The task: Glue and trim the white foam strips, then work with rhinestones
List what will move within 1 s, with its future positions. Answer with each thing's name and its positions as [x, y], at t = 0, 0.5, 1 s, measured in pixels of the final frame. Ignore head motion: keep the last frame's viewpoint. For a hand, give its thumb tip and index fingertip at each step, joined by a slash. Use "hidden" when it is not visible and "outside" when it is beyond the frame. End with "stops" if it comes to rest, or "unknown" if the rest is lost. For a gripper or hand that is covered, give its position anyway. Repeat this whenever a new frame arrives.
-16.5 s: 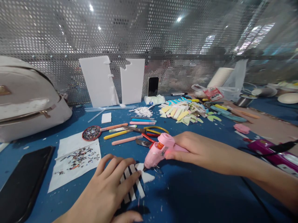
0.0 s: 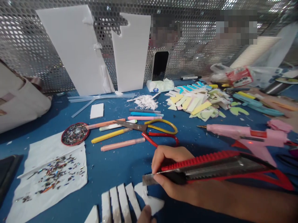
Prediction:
red utility knife: [219, 168] [221, 169] [204, 208]
right hand: [151, 175]/[157, 176] [154, 175]/[160, 176] [150, 198]/[150, 175]

